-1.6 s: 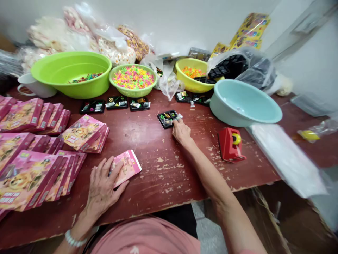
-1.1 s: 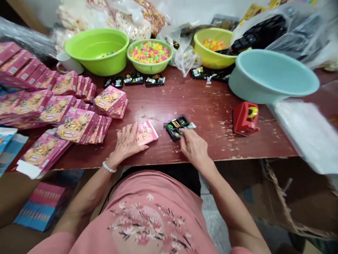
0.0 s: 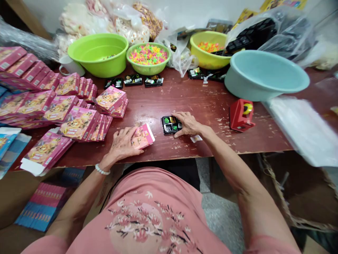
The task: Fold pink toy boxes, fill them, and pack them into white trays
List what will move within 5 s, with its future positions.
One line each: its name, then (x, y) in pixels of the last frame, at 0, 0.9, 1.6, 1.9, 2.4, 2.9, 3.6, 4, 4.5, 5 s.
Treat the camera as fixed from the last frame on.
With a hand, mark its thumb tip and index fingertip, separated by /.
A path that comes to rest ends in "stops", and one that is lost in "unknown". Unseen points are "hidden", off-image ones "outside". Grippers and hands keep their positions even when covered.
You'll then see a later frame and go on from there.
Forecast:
pink toy box: (140, 137) (138, 136) (134, 134) (139, 134) (144, 134) (146, 134) (146, 135) (146, 134) (148, 134) (145, 138)
black tray of small toys: (172, 125) (171, 125) (169, 125) (161, 125) (159, 132) (163, 132) (162, 131) (163, 131) (159, 131) (145, 134)
small silvery candy packet: (196, 138) (175, 127) (166, 129) (160, 130) (164, 133) (169, 136) (169, 136) (170, 136) (162, 137) hidden
left hand: (141, 150)/(138, 127) (138, 148)/(135, 126) (138, 146)/(133, 123) (140, 147)/(136, 123) (142, 146)/(141, 123) (146, 147)/(145, 125) (145, 147)/(145, 126) (145, 147)/(145, 125) (146, 146)/(147, 125) (152, 148)/(151, 132)
right hand: (173, 136)/(170, 114) (173, 130)/(173, 126) (170, 136)/(166, 116) (163, 137)/(157, 115) (157, 145)/(151, 124) (172, 128)/(170, 126) (166, 127)/(167, 130) (167, 124)/(171, 127) (157, 125)/(160, 124) (161, 125)/(155, 120)

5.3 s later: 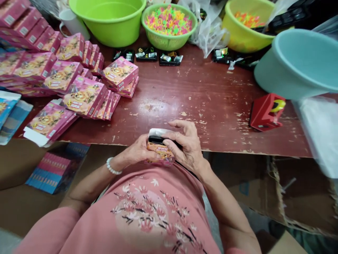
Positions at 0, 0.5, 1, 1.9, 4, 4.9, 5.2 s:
pink toy box: (160, 147) (159, 147) (160, 150) (160, 152) (164, 116) stops
left hand: (165, 158)/(168, 143) (157, 148)/(146, 128) (155, 142)/(152, 142) (157, 141)/(156, 138) (160, 113)/(159, 114) (160, 121)/(170, 115) (159, 117)/(162, 116)
right hand: (164, 142)/(158, 138) (169, 143)/(177, 132) (171, 141)/(173, 141) (169, 142)/(171, 141) (220, 120)/(218, 124) (165, 117)/(168, 108) (167, 115)/(172, 107)

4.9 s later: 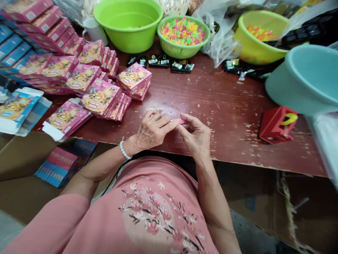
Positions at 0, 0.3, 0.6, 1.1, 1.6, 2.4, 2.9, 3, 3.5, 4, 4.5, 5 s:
pink toy box: (175, 123) (176, 122) (168, 120) (146, 70) (133, 65) (123, 64) stops
left hand: (170, 127)/(179, 121) (168, 123)/(171, 121) (162, 121)/(159, 118) (151, 102)/(146, 96) (151, 92)/(147, 85) (193, 118)/(186, 116) (208, 145)/(199, 145) (201, 130)/(193, 129) (213, 158)/(206, 159) (210, 153)/(204, 156) (194, 122)/(190, 127) (176, 128)/(183, 122)
right hand: (175, 123)/(178, 114) (176, 121)/(181, 113) (178, 122)/(177, 122) (156, 71)/(159, 69) (135, 57)/(146, 51) (161, 86)/(164, 78) (163, 87)/(162, 88) stops

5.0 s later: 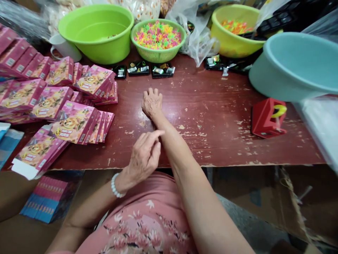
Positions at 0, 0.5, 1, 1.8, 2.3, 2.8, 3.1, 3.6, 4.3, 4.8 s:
pink toy box: (35, 150) (35, 150) (35, 150) (35, 150) (35, 150) (35, 150) (35, 150) (35, 150) (45, 143) (19, 135)
left hand: (160, 145)/(167, 137) (162, 148)/(172, 135) (166, 154)/(170, 148) (166, 155)/(172, 146) (177, 142)/(165, 151) (175, 149)/(165, 138) (173, 151)/(171, 145) (117, 156)/(112, 158) (62, 150)/(32, 132) (41, 146)/outside

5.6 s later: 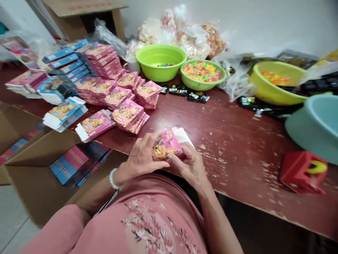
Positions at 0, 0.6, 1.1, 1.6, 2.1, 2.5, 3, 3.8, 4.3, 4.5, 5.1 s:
pink toy box: (168, 145) (176, 154) (174, 162) (176, 166) (177, 168) (176, 172) (174, 176) stops
left hand: (167, 160)/(163, 132) (182, 163)/(181, 152) (175, 161)/(173, 158) (173, 157)/(170, 157) (172, 164)/(172, 147) (175, 158)/(172, 156) (175, 161)/(175, 161) (175, 165)/(175, 162) (172, 161)/(171, 160) (172, 160)/(171, 159) (171, 159)/(169, 157)
right hand: (168, 154)/(168, 151) (183, 155)/(184, 143) (183, 163)/(182, 154) (193, 160)/(186, 159) (191, 165)/(193, 158) (192, 164)/(193, 163) (187, 168)/(187, 169) (188, 170)/(187, 167) (317, 187)/(316, 184) (315, 184)/(312, 190) unknown

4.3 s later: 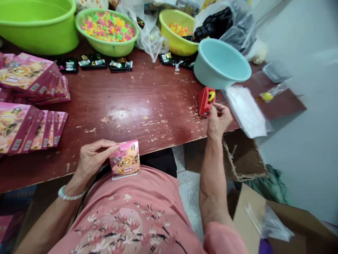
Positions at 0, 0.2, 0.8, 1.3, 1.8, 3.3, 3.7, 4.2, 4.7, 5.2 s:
pink toy box: (125, 159) (125, 159) (125, 159) (121, 159) (119, 162) (115, 118) (114, 115) (120, 122) (112, 118) (108, 114)
black tray of small toys: (120, 66) (120, 66) (120, 66) (120, 66) (120, 66) (120, 62) (125, 72) (136, 95) (137, 98) (137, 101)
left hand: (117, 147)/(116, 146) (117, 147)/(116, 146) (115, 146)/(114, 144) (112, 150)/(111, 149) (112, 161)/(116, 160) (123, 132)/(111, 113) (123, 128)/(106, 105) (123, 137)/(108, 109) (118, 135)/(105, 109) (112, 132)/(100, 103)

